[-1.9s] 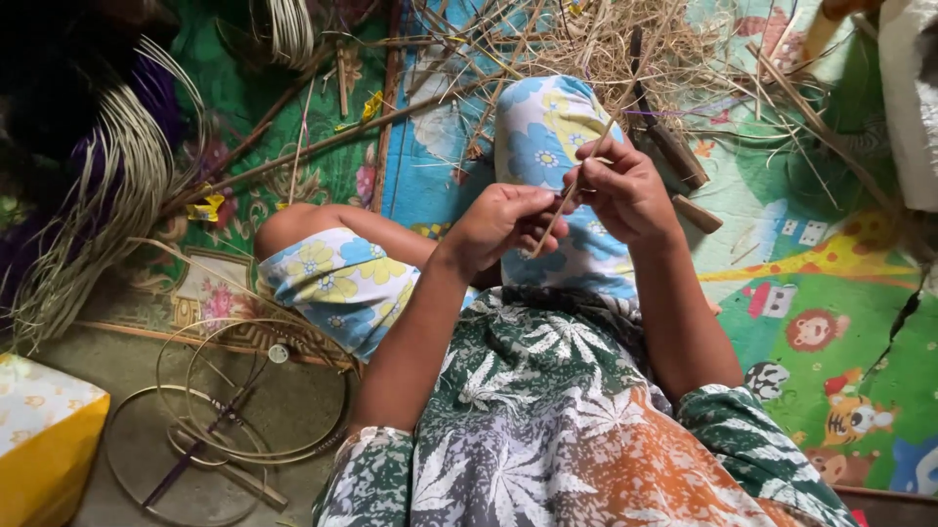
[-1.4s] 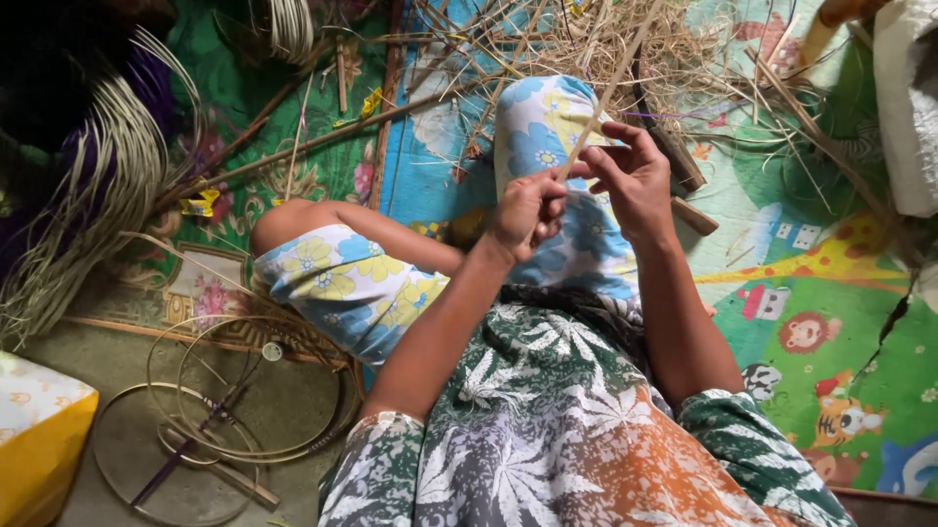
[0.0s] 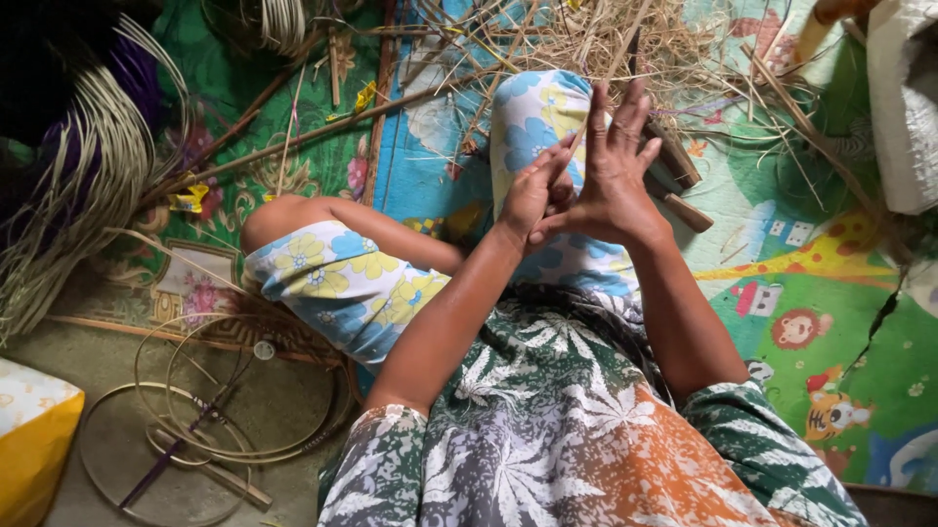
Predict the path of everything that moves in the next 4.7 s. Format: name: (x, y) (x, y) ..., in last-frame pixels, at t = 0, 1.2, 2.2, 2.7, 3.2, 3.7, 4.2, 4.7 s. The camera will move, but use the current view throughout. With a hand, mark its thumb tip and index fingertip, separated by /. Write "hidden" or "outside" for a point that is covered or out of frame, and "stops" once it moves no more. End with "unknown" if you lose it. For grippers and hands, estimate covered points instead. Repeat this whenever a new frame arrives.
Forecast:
long thin rattan strip: (598, 105) (532, 182) (495, 215) (496, 208) (503, 196) (497, 219) (502, 205) (503, 188)
left hand: (565, 155)/(577, 135) (473, 275)/(490, 252) (370, 406)/(395, 375) (488, 235)/(488, 234) (471, 248)/(480, 243) (423, 360)/(434, 337) (486, 234)/(488, 238) (484, 227)/(487, 217)
right hand: (536, 239)/(595, 88) (519, 214)/(570, 72) (511, 187)/(568, 41) (505, 190)/(557, 57) (493, 170)/(543, 92) (507, 202)/(577, 65) (504, 202)/(552, 72) (485, 213)/(531, 94)

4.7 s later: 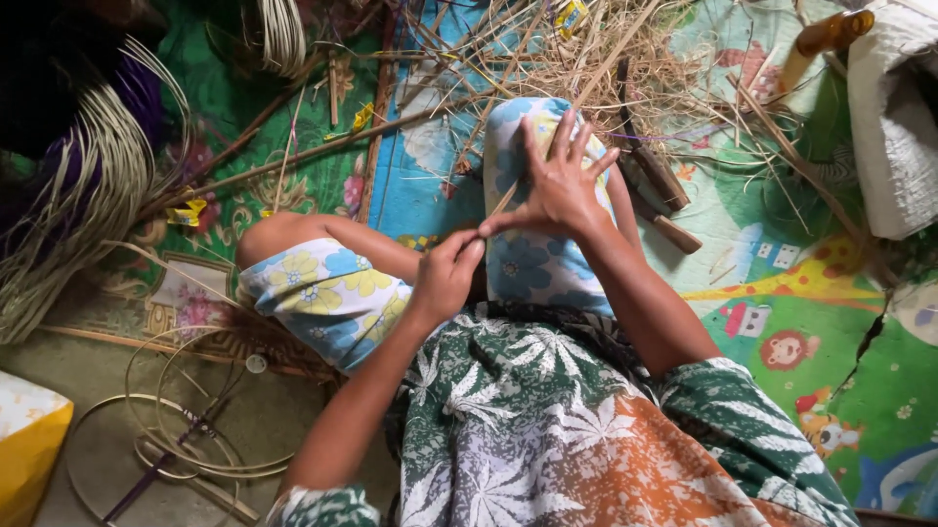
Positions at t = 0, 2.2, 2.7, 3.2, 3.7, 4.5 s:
long thin rattan strip: (498, 208) hidden hidden hidden (514, 147) (542, 208)
left hand: (479, 245)/(483, 236) (458, 249)/(453, 217) (435, 217)/(419, 189) (428, 217)/(413, 189) (494, 187)/(499, 149) (514, 179)/(521, 148)

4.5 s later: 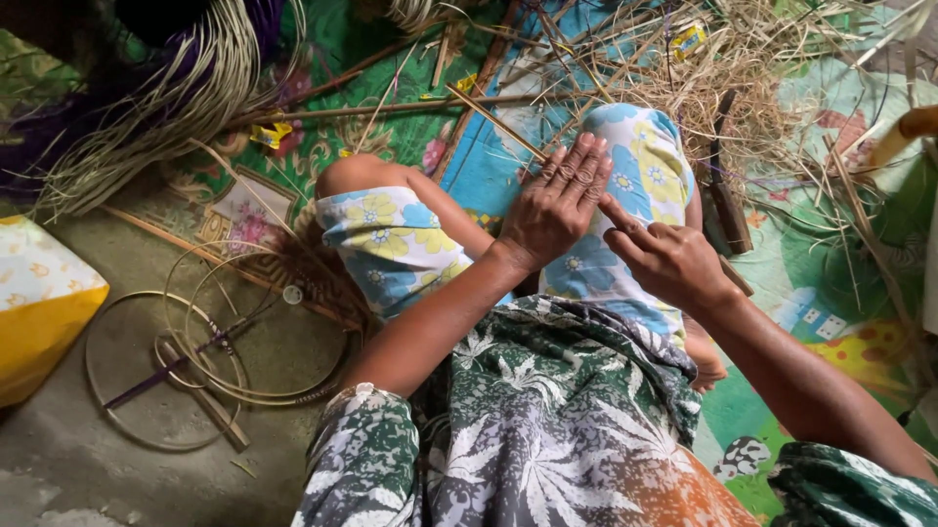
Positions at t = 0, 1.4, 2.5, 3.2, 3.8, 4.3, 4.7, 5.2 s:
long thin rattan strip: (616, 217) (641, 204) (709, 296) (728, 310) (750, 322) (751, 331) (635, 250) (399, 226)
short rattan offcut: hidden hidden hidden hidden (481, 195) (523, 159) (556, 131) (604, 89)
left hand: (595, 182)/(614, 153) (518, 126)/(516, 125) (500, 107)/(499, 116) (587, 223)/(578, 220) (585, 210)/(573, 211) (664, 313)/(646, 311) (625, 248)/(655, 237) (369, 228)/(364, 222)
right hand: (633, 235)/(622, 236) (594, 173)/(593, 173) (591, 198)/(589, 208) (602, 228)/(598, 228) (627, 208)/(625, 206) (570, 271)/(570, 284) (483, 289)/(474, 278) (702, 198)/(750, 141)

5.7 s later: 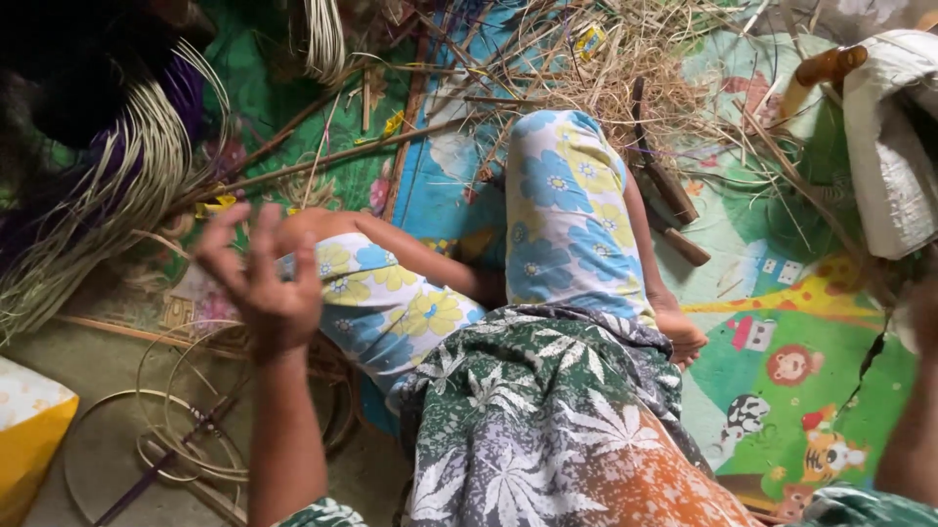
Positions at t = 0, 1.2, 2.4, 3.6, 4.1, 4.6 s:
long thin rattan strip: hidden (551, 142) (525, 166) (481, 185) (488, 220) (483, 223)
wooden-handled knife: (654, 167) (654, 167) (650, 172) (757, 160) (617, 173) (627, 172)
left hand: (302, 232)/(272, 202) (516, 222)/(501, 185) (480, 220)/(483, 217) (484, 195)/(493, 175) (462, 258)/(469, 238) (465, 241)/(470, 236)
right hand: (905, 291)/(904, 232) (626, 213)/(638, 204) (634, 206)/(646, 185) (675, 189)/(679, 152) (557, 190)/(558, 177) (572, 184)/(572, 173)

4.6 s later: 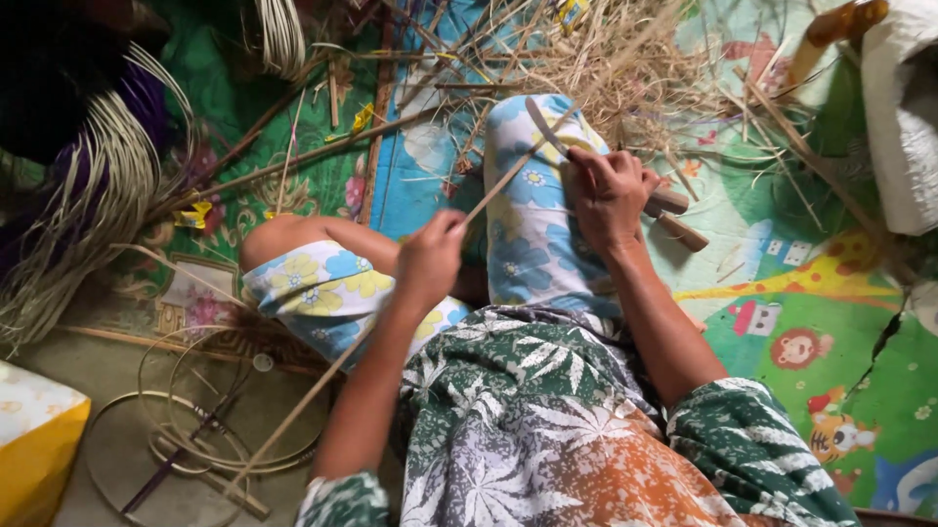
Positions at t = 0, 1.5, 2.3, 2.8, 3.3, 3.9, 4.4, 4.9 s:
long thin rattan strip: (476, 209) (513, 164) (541, 153) (529, 167) (513, 190) (496, 215) (514, 188) (510, 200)
left hand: (458, 230)/(463, 223) (516, 168)/(511, 171) (535, 167)/(533, 163) (523, 178)/(518, 180) (496, 214)/(490, 223) (447, 287)/(441, 293) (503, 223)/(499, 222) (482, 236)/(485, 237)

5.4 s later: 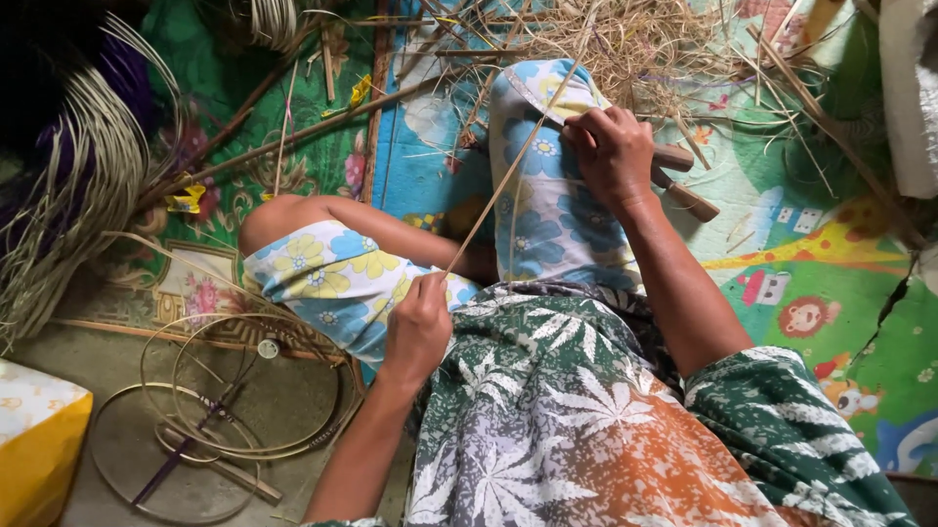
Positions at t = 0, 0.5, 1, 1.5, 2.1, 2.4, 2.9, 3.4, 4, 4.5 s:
long thin rattan strip: (495, 198) (490, 202) (507, 168) (529, 137) (504, 181) (493, 196) (423, 175) (542, 126) (535, 141) (514, 168)
wooden-handled knife: (586, 135) (608, 113) (597, 133) (588, 131) (587, 126) (589, 117) (691, 61) (583, 141) (587, 136) (590, 129)
left hand: (441, 284)/(446, 280) (416, 320)/(421, 306) (481, 212)/(481, 222) (516, 164)/(516, 171) (468, 244)/(470, 249) (433, 302)/(438, 298) (371, 287)/(373, 287) (526, 148)/(524, 149) (516, 167)/(517, 165) (481, 217)/(486, 219)
right hand: (565, 127)/(570, 124) (589, 101)/(595, 112) (575, 124)/(579, 133) (562, 131)/(567, 131) (563, 123)/(572, 121) (574, 114)/(581, 117) (687, 49)/(691, 64) (561, 139)/(568, 141) (561, 132)/(571, 133) (564, 125)/(581, 128)

